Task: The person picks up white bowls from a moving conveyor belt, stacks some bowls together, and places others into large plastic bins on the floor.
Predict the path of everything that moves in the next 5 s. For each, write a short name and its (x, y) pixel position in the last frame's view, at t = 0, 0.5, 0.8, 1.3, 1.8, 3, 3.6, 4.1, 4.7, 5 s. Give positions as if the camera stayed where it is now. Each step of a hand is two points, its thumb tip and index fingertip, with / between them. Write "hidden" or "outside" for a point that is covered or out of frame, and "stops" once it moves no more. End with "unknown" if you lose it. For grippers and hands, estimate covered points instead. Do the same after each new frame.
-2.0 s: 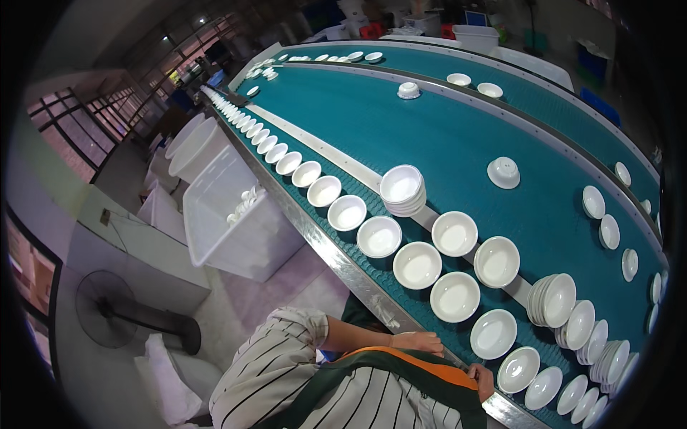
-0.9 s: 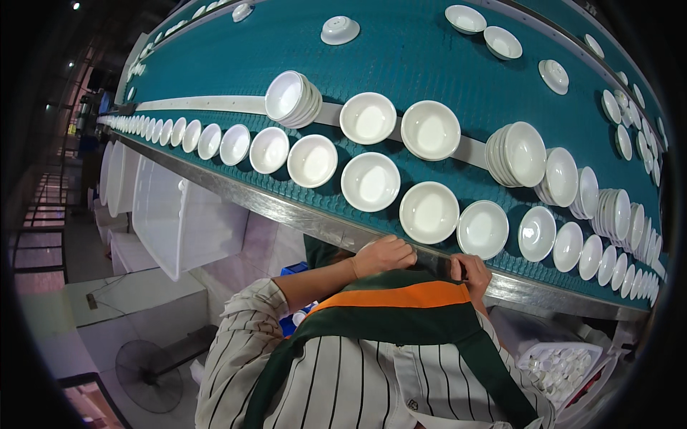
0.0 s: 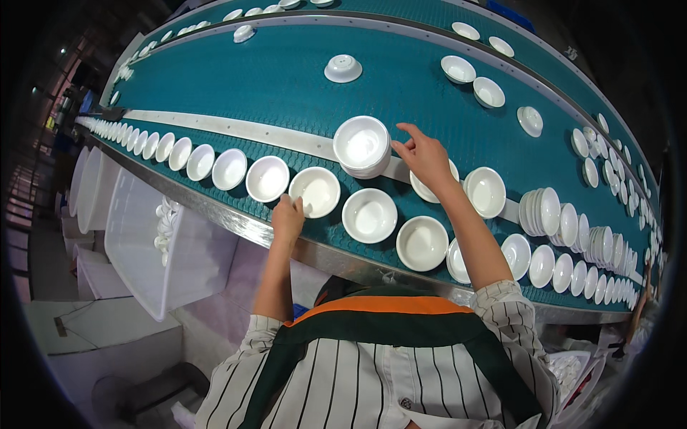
white bowl: (315, 192) (294, 202) (300, 215) (381, 238) (455, 278) (486, 265) (493, 262) (541, 271) (563, 286) (572, 291)
white bowl: (360, 142) (321, 136) (298, 177) (318, 176) (318, 176) hidden hidden hidden hidden hidden
left hand: (299, 196)/(292, 205) (281, 210)/(279, 215) (290, 222)/(290, 223) (366, 241)/(363, 236) (423, 263)/(419, 260) (396, 185)/(391, 169) (399, 185)/(401, 171) (537, 252)/(534, 251) (558, 273)/(559, 274) (567, 276)/(568, 281)
right hand: (397, 146)/(400, 132) (376, 124)/(373, 113) (329, 167)/(327, 157) (399, 235)/(395, 234) (466, 272)/(447, 271) (484, 260)/(464, 265) (490, 258)/(469, 261) (520, 265)/(496, 268) (546, 279)/(527, 279) (560, 282)/(543, 279)

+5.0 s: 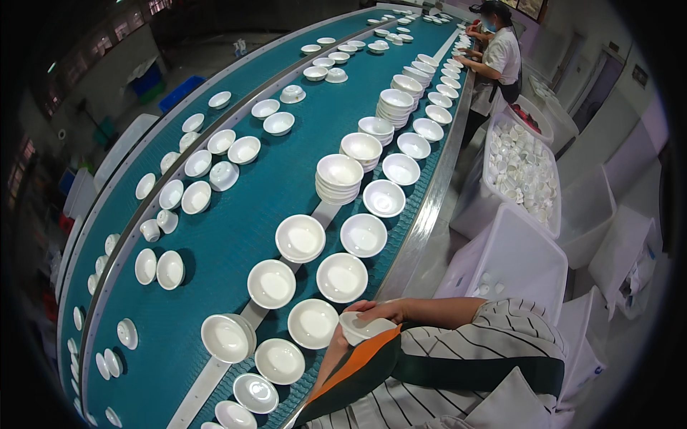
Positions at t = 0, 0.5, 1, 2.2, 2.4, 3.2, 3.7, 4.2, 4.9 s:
white bowl: (365, 327) (376, 291) (389, 267) (466, 350) (462, 365) hidden hidden hidden hidden
left hand: (354, 303)/(364, 291) (358, 279)/(370, 270) (362, 258)/(374, 250) (441, 183)/(441, 193) (444, 165)/(444, 176) (458, 160)/(459, 171) (462, 169)/(464, 177) (474, 175)/(474, 178) (489, 134)/(487, 135)
right hand: (355, 316)/(347, 325) (377, 265)/(369, 263) (389, 245)/(381, 244) (477, 351)/(475, 352) (472, 365)/(474, 365) (456, 367)/(453, 366) (462, 367)/(463, 370) (480, 287)/(480, 289) (473, 200)/(473, 202)

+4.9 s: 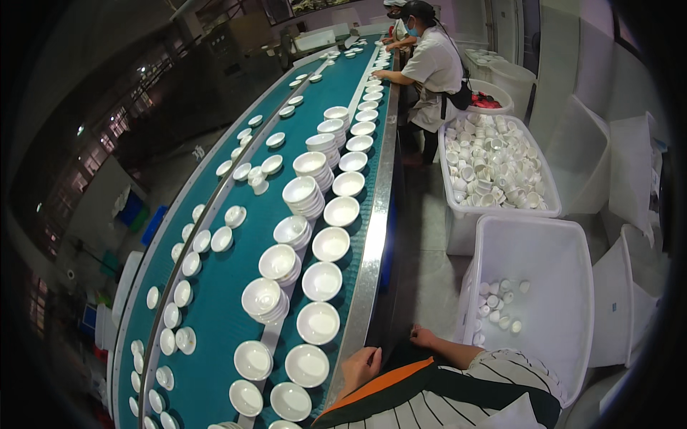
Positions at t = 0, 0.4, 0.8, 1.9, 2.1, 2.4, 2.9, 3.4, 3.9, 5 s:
left hand: (380, 350)/(377, 352) (376, 314)/(374, 315) (371, 296)/(369, 297) (415, 167)/(411, 170) (415, 151)/(410, 154) (400, 127)/(397, 127) (391, 100)/(387, 99) (362, 108)/(354, 106) (363, 113)/(352, 112) (365, 102)/(357, 101)
right hand: (409, 338)/(411, 334) (446, 316)/(445, 320) (432, 303)/(432, 309) (398, 153)/(393, 155) (395, 135)/(390, 139) (378, 117)/(374, 123) (387, 102)/(384, 105) (376, 97)/(370, 96) (375, 89)/(368, 87) (378, 88)/(373, 88)

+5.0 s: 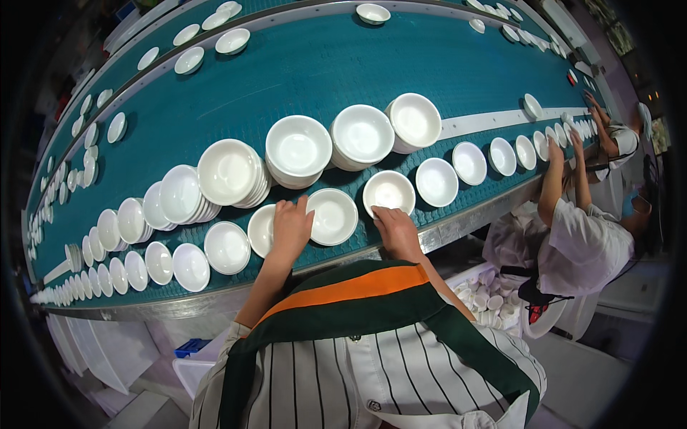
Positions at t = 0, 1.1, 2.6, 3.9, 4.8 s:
left hand: (313, 215)/(307, 199) (390, 195)/(388, 173) (445, 168)/(436, 157) (464, 140)/(458, 127) (422, 159)/(421, 136)
right hand: (377, 223)/(376, 210) (448, 192)/(449, 182) (482, 171)/(484, 160) (496, 114)/(494, 108) (480, 126)/(476, 117)

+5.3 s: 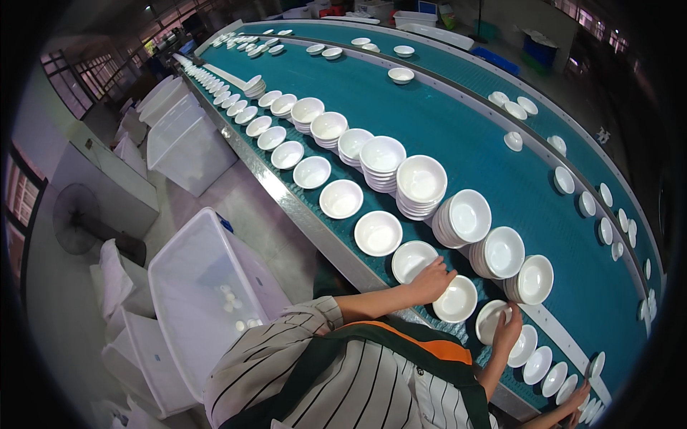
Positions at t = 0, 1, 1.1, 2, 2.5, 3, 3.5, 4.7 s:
left hand: (444, 284)/(453, 273) (435, 268)/(449, 257) (447, 278)/(460, 263) (445, 280)/(454, 269) (454, 292)/(462, 279) (457, 287)/(468, 271) (441, 273)/(456, 257) (444, 275)/(456, 264)
right hand: (505, 314)/(512, 303) (512, 314)/(517, 306) (510, 321)/(515, 311) (502, 315)/(507, 307) (509, 319)/(515, 311) (513, 321)/(521, 312) (519, 318)/(527, 311) (524, 315)/(529, 309)

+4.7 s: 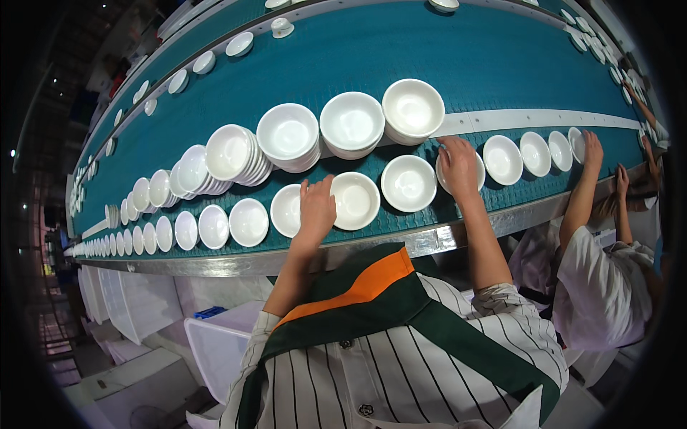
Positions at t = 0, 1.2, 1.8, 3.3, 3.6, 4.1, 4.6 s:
white bowl: (413, 106) (413, 106) (413, 106) (448, 123) (425, 186) (384, 193) (384, 193)
white bowl: hidden hidden hidden (406, 107) (406, 107) (408, 110) (398, 193)
left hand: (334, 197)/(333, 179) (336, 195)/(337, 176) (338, 192)/(338, 168) (368, 187)/(360, 165) (348, 190)/(348, 171) (367, 192)/(360, 171) (350, 185)/(345, 169)
right hand: (443, 151)/(441, 141) (431, 151)/(429, 140) (453, 140)/(453, 134) (466, 105)/(471, 102) (442, 166)/(445, 160) (423, 94)/(427, 85) (410, 172)/(410, 163)

